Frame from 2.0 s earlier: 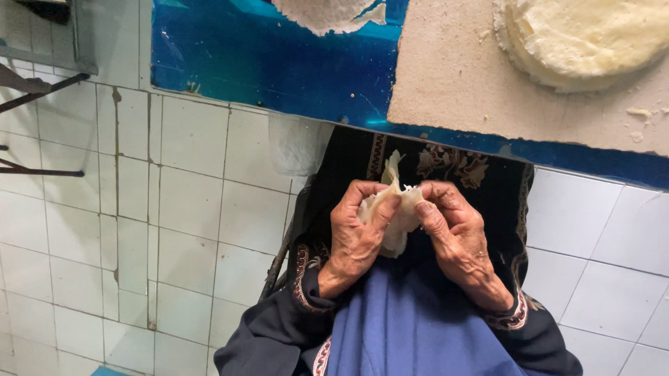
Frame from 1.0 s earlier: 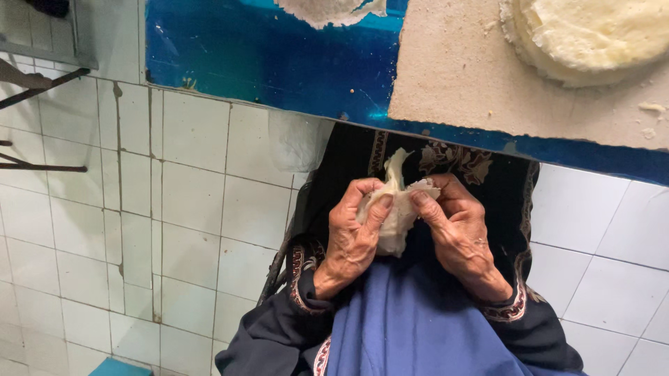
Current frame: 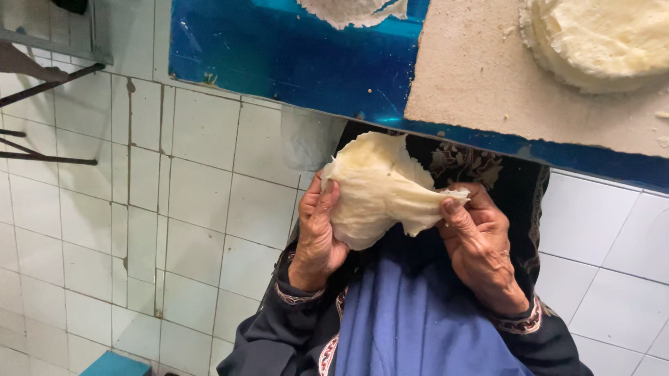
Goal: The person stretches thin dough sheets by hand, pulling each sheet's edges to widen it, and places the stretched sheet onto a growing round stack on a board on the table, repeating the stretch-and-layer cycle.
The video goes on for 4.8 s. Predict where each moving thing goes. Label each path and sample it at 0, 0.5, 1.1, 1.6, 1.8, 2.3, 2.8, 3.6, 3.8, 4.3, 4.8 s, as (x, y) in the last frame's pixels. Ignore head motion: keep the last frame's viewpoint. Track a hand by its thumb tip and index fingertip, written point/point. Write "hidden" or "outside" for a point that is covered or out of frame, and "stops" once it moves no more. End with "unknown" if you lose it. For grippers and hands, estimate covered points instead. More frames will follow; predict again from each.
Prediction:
bunch of thin dough sheets: (366, 191) (354, 210) (383, 244) (368, 245) (371, 247) (386, 250) (371, 256) (371, 257) (370, 255) stops
torn strip of dough sheet: (426, 204) (481, 199) (486, 203) (416, 227) (415, 231) (430, 218) hidden hidden hidden hidden hidden
left hand: (334, 183)/(344, 161) (304, 195)/(322, 174) (373, 250)/(374, 200) (370, 255)/(372, 202) (375, 263)/(376, 204) (385, 263)/(389, 209) (383, 256)/(393, 207) (386, 251)/(400, 211) (384, 246)/(398, 208) (384, 267)/(401, 213) (386, 261)/(399, 206)
right hand: (453, 203)/(447, 193) (512, 196)/(514, 187) (503, 179)/(504, 155) (418, 230)/(411, 218) (415, 237)/(404, 222) (429, 219)/(420, 204) (421, 246)/(401, 224) (421, 249)/(401, 231) (417, 253)/(401, 238) (419, 240)/(413, 226) (417, 253)/(407, 236)

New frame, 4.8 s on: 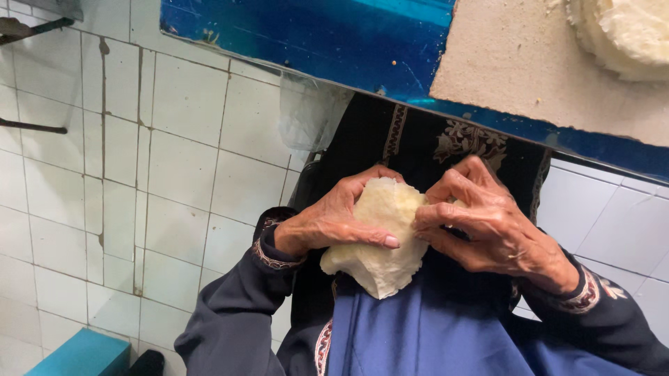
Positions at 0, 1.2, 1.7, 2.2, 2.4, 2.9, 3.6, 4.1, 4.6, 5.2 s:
bunch of thin dough sheets: (380, 236) (383, 237) (377, 243) (376, 241) (371, 238) (333, 194) (412, 186) (446, 192) (454, 217) (452, 226)
torn strip of dough sheet: hidden (452, 176) (441, 197) (439, 201) (441, 180) outside outside stops
left hand: (396, 246)/(408, 190) (392, 261)/(412, 201) (386, 264)/(410, 212) (386, 260)/(412, 209) (380, 254)/(406, 212) (319, 176)/(332, 136) (355, 187)/(391, 113) (433, 249)/(392, 120) (429, 259)/(431, 139) (437, 229)/(445, 146)
right hand: (426, 239)/(419, 221) (469, 162)/(466, 158) (457, 190)/(450, 186) (428, 207)/(433, 193) (442, 182)/(449, 171) outside (458, 194)/(442, 156) (451, 248)/(477, 225) (508, 197)/(493, 199) (460, 229)/(463, 212)

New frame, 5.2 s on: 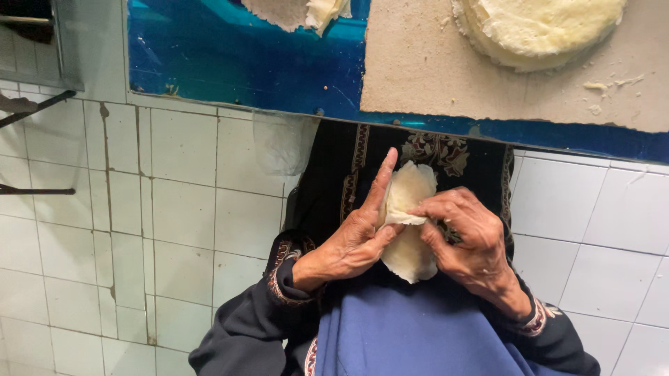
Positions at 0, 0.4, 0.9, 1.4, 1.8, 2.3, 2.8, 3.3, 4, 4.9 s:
bunch of thin dough sheets: (410, 220) (406, 217) (405, 213) (397, 205) (397, 200) (392, 200) (377, 196) (361, 208) (323, 218) (331, 219)
thin dough sheet: hidden hidden hidden hidden hidden hidden (418, 199) (452, 204) (651, 182) outside
left hand: (397, 226)/(389, 149) (403, 219)/(385, 159) (398, 218)/(408, 186) (400, 216)/(401, 191) (393, 202)/(394, 195) (384, 199)/(381, 188) (352, 206)/(349, 191) (326, 201)/(328, 186) (303, 198)/(309, 185) (317, 195)/(325, 187)
right hand: (420, 223)/(417, 207) (441, 197)/(427, 194) (424, 212)/(422, 204) (421, 216)/(419, 206) (427, 209)/(427, 193) (418, 214)/(418, 205) (427, 200)/(415, 189) (497, 189)/(499, 177) outside outside

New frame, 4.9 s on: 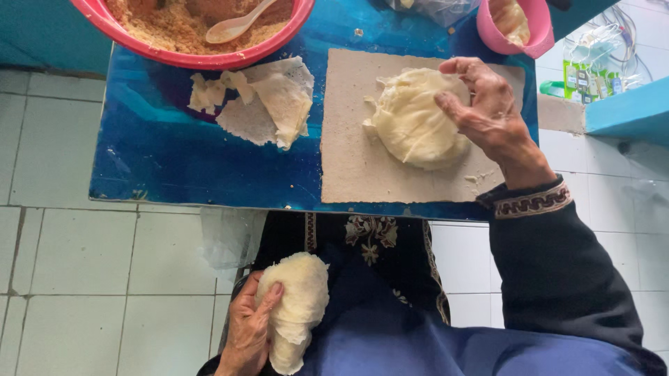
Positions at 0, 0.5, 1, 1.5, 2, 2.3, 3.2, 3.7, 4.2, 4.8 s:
bunch of thin dough sheets: (294, 306) (302, 299) (299, 298) (331, 274) (369, 269) (377, 279) (366, 269) (364, 270) (359, 266) (355, 265)
thin dough sheet: (420, 113) (391, 106) (261, 104) (282, 145) stops
left hand: (279, 283)/(284, 275) (287, 279)/(293, 271) (283, 278)/(289, 269) (315, 269)/(321, 244) (379, 309)/(355, 231) (376, 309)/(356, 231) (373, 267)/(350, 240) (365, 270)/(349, 243) (313, 264)/(341, 245) (352, 304)/(335, 239)
right hand: (437, 92)/(442, 64) (404, 70)/(404, 20) (281, 53)/(272, 5) (358, 304)/(353, 268) (392, 295)/(396, 282) (426, 264)/(418, 257) (419, 261)/(416, 254) (407, 241)/(402, 237) (377, 308)/(366, 297) (399, 303)/(403, 293)

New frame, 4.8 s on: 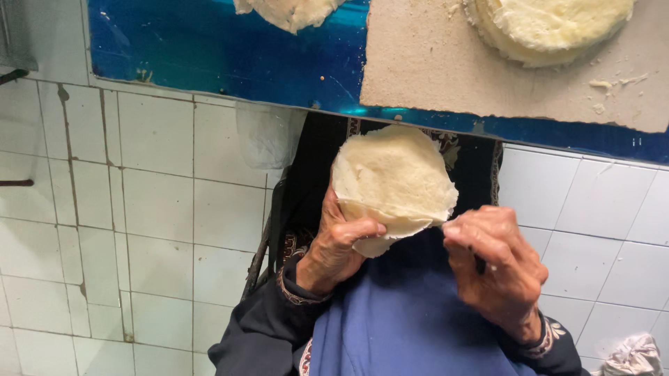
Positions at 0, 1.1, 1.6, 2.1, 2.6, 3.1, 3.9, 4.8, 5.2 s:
bunch of thin dough sheets: (393, 186) (400, 187) (396, 189) (397, 194) (396, 191) (398, 192) (417, 214) (424, 243) (427, 242)
left hand: (382, 229)/(375, 152) (401, 232)/(375, 147) (393, 238)/(364, 143) (395, 243)/(377, 147) (377, 220)/(378, 146) (392, 234)/(381, 145) (400, 211)/(388, 154) (436, 241)/(439, 219) (436, 239)/(436, 231)
right hand: (438, 237)/(446, 229) (414, 248)/(410, 239) (413, 242)/(417, 225) (406, 209)/(421, 186) (392, 250)/(394, 224) (406, 228)/(411, 219) (464, 220)/(456, 207) (459, 247)/(468, 228) (470, 241)/(468, 237)

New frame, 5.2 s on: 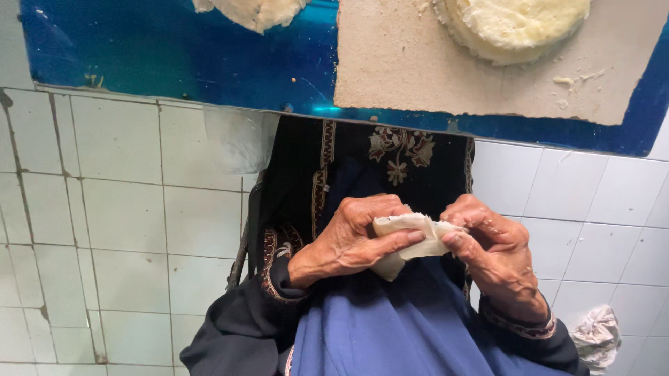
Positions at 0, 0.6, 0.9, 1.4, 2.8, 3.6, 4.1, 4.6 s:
bunch of thin dough sheets: (408, 240) (410, 233) (411, 233) (393, 239) (361, 218) (351, 197) stops
thin dough sheet: hidden hidden hidden hidden (516, 177) outside outside outside
left hand: (417, 237)/(416, 229) (415, 227)/(427, 214) (415, 234)/(417, 219) (403, 223)/(413, 217) (351, 205)/(370, 170) (341, 168)/(361, 148) (343, 165)/(361, 148) (339, 163)/(359, 147)
right hand: (449, 236)/(447, 232) (455, 220)/(452, 213) (448, 203)/(443, 199) (429, 229)/(408, 220) (614, 163)/(609, 151) outside outside outside

